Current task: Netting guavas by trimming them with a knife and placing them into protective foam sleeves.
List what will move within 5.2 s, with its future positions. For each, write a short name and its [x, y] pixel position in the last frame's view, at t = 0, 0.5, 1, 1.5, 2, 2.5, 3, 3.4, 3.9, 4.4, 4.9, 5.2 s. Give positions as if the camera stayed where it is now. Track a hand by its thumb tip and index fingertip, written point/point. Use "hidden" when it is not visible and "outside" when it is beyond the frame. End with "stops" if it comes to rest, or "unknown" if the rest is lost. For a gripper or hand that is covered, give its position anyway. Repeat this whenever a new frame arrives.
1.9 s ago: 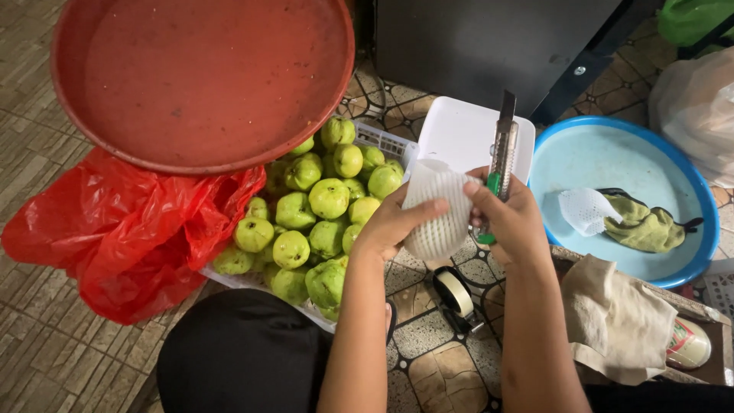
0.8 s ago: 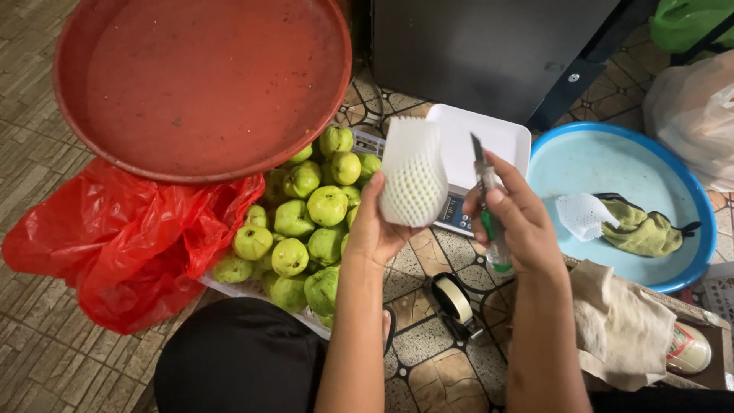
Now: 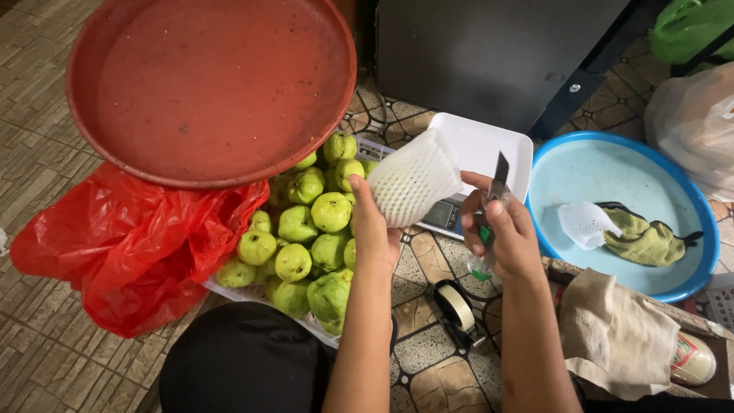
guava in white foam net sleeve: [411, 184] [415, 185] [418, 186] [400, 218] [392, 207] [398, 208] [492, 151] [428, 167] [398, 168] [397, 170] [394, 180] [371, 189]
green and clear utility knife: [490, 218] [462, 220] [460, 222] [443, 227] [428, 245] [427, 247] [471, 233] [443, 235] [450, 230] [441, 239] [410, 244] [408, 214]
left hand: [349, 177]/[375, 174] [352, 170]/[383, 179] [358, 168]/[388, 170] [396, 222]/[379, 194] [400, 203]/[377, 192] [415, 200]/[391, 187] [529, 183]/[468, 118] [455, 201]/[424, 165] [402, 190]/[384, 148] [393, 176]/[384, 155] [403, 181]/[376, 157] [378, 204]/[354, 172]
right hand: [492, 203]/[465, 176] [443, 206]/[444, 186] [439, 207]/[446, 190] [433, 203]/[434, 198] [421, 213]/[417, 217] [424, 220]/[417, 217] [524, 185]/[476, 181] [455, 198]/[448, 196] [464, 197]/[435, 185] [441, 217]/[423, 176] [406, 212]/[410, 198] [376, 216]/[391, 190]

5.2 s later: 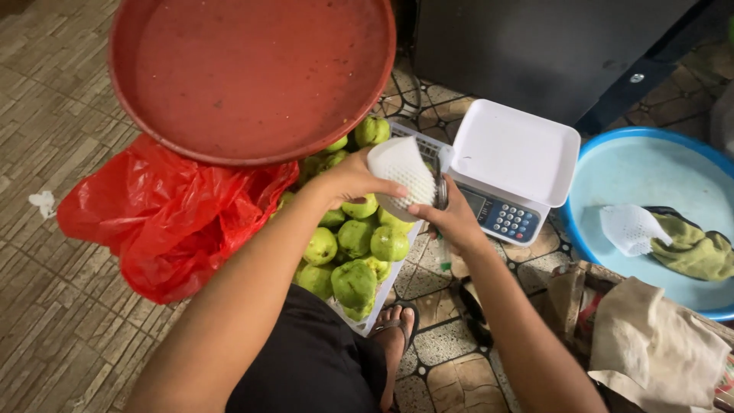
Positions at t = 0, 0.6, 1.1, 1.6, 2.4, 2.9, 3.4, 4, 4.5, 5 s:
guava in white foam net sleeve: [404, 178] [380, 204] [383, 204] [386, 202] stops
green and clear utility knife: [440, 206] [411, 192] [422, 200] [453, 215] [408, 208] [400, 216] [397, 220] [391, 219] stops
left hand: [410, 194]/[386, 159] [380, 230]/[363, 196] [372, 201]/[368, 187] [374, 196]/[376, 183] [375, 197]/[376, 187] [375, 197]/[374, 193] stops
right hand: [406, 207]/[424, 179] [390, 219]/[394, 177] [397, 218]/[406, 180] [450, 196]/[449, 194] [408, 225]/[411, 193] [400, 230]/[406, 207] [398, 236]/[401, 205] [393, 234]/[391, 203] [391, 231]/[390, 201] [391, 228]/[388, 198]

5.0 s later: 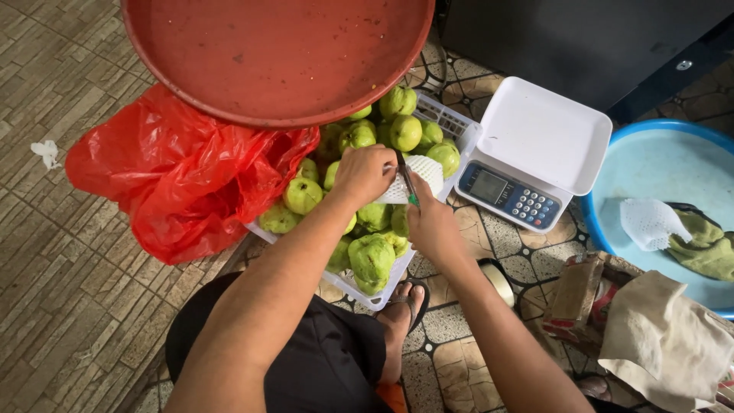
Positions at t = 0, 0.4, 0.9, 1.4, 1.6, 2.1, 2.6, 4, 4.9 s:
green and clear utility knife: [412, 194] [411, 196] [408, 197] [409, 200] [409, 202] [409, 201] [410, 204] [450, 198] [464, 214]
left hand: [395, 171]/[393, 175] [392, 171]/[394, 175] [391, 171]/[391, 175] [391, 168]/[391, 169] [391, 170]/[393, 170] [392, 169]/[396, 168] [393, 168]/[398, 166] [420, 157]/[416, 148] [440, 188]/[418, 150]
right hand: [415, 207]/[412, 176] [413, 209]/[410, 178] [410, 209]/[407, 182] [410, 215]/[408, 183] [412, 216]/[409, 187] [409, 209]/[408, 180] [409, 214]/[406, 183] [452, 218]/[455, 190] [452, 217]/[455, 205]

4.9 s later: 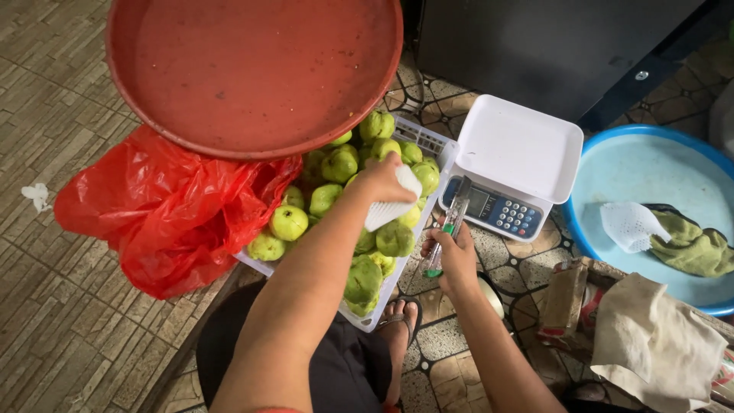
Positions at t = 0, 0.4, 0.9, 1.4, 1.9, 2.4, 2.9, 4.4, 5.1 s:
guava in white foam net sleeve: [393, 195] [423, 178] [437, 185] [387, 158] [366, 159] [396, 160] [390, 158] [417, 156] [442, 168]
green and clear utility knife: [448, 228] [464, 208] [500, 197] [477, 228] [458, 246] [474, 262] [470, 238] [482, 255] [496, 287]
left hand: [423, 205]/[400, 170] [429, 147]/[393, 132] [412, 162]/[420, 173] [355, 142]/[372, 147] [336, 148]/[350, 154] [366, 146]/[377, 153] [361, 151]/[374, 146] [388, 143]/[392, 143] [426, 152]/[412, 144]
right hand: [437, 232]/[440, 220] [451, 216]/[459, 192] [485, 207]/[503, 167] [489, 200]/[486, 175] [461, 206]/[457, 174] [484, 218]/[472, 189] [472, 228]/[470, 217] [494, 227]/[484, 186] [486, 236]/[482, 187]

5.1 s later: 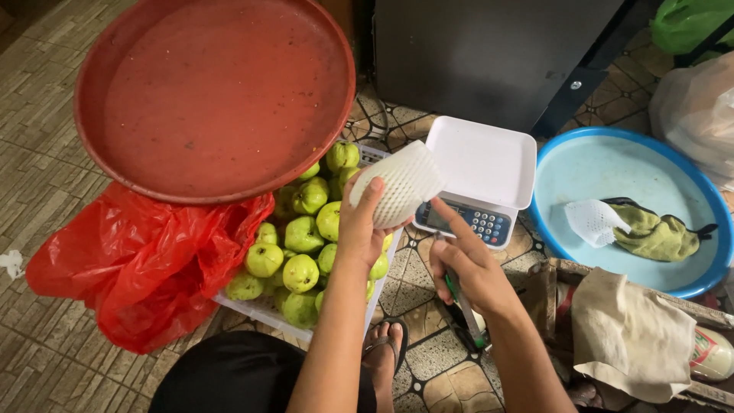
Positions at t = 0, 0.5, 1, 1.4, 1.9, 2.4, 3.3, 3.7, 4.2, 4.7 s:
green and clear utility knife: [456, 293] [455, 291] [455, 287] [452, 287] [446, 278] [447, 278] [469, 293] [468, 289] [465, 264] [466, 263]
left hand: [378, 175]/[368, 169] [392, 185]/[372, 167] [397, 188]/[377, 170] [380, 179]/[367, 171] [375, 179]/[366, 174] [376, 178]/[367, 175] [370, 179]/[365, 176] [376, 181]/[366, 174] [385, 183]/[368, 174] [384, 180]/[367, 170]
right hand: [439, 245]/[433, 201] [436, 239]/[436, 207] [437, 236]/[436, 207] [433, 242]/[432, 210] [430, 241]/[427, 213] [431, 241]/[426, 212] [448, 250]/[434, 233] [450, 246]/[433, 226] [442, 254]/[438, 213] [443, 250]/[439, 211]

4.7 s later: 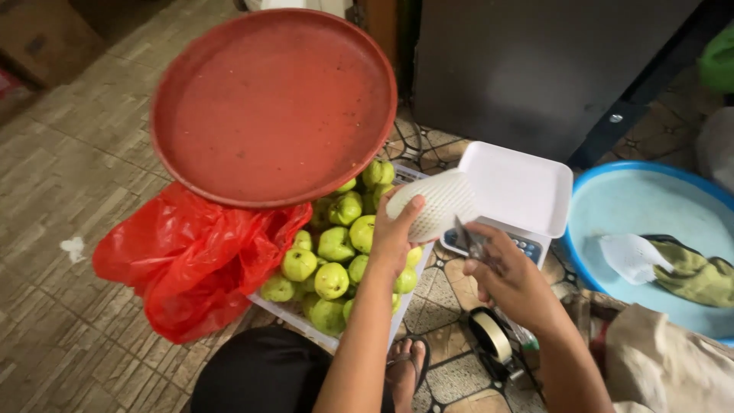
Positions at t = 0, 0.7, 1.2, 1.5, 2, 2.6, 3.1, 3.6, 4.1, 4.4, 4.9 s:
guava in white foam net sleeve: [431, 206] [442, 225] [449, 227] [447, 226] [446, 227] [453, 233] [458, 239] [437, 214] [442, 205] [452, 209] [483, 226]
green and clear utility knife: [493, 279] [571, 264] [571, 267] [569, 266] [585, 258] [568, 268] [575, 264] [543, 232] [553, 260] [519, 266] [499, 268]
left hand: [418, 194]/[401, 185] [442, 213]/[417, 198] [453, 212]/[426, 198] [451, 212]/[424, 199] [447, 213]/[428, 203] [463, 221]/[436, 203] [465, 225]/[440, 211] [414, 198]/[423, 215] [413, 191]/[429, 214] [422, 197]/[437, 216] [473, 211]/[464, 229]
right hand: [471, 264]/[469, 227] [521, 263]/[486, 223] [512, 268]/[492, 227] [512, 269]/[487, 226] [520, 267]/[500, 216] [514, 269]/[491, 229] [520, 270]/[498, 223] [517, 219]/[506, 190] [555, 217]/[522, 216] [515, 240]/[498, 233] [506, 221]/[496, 231]

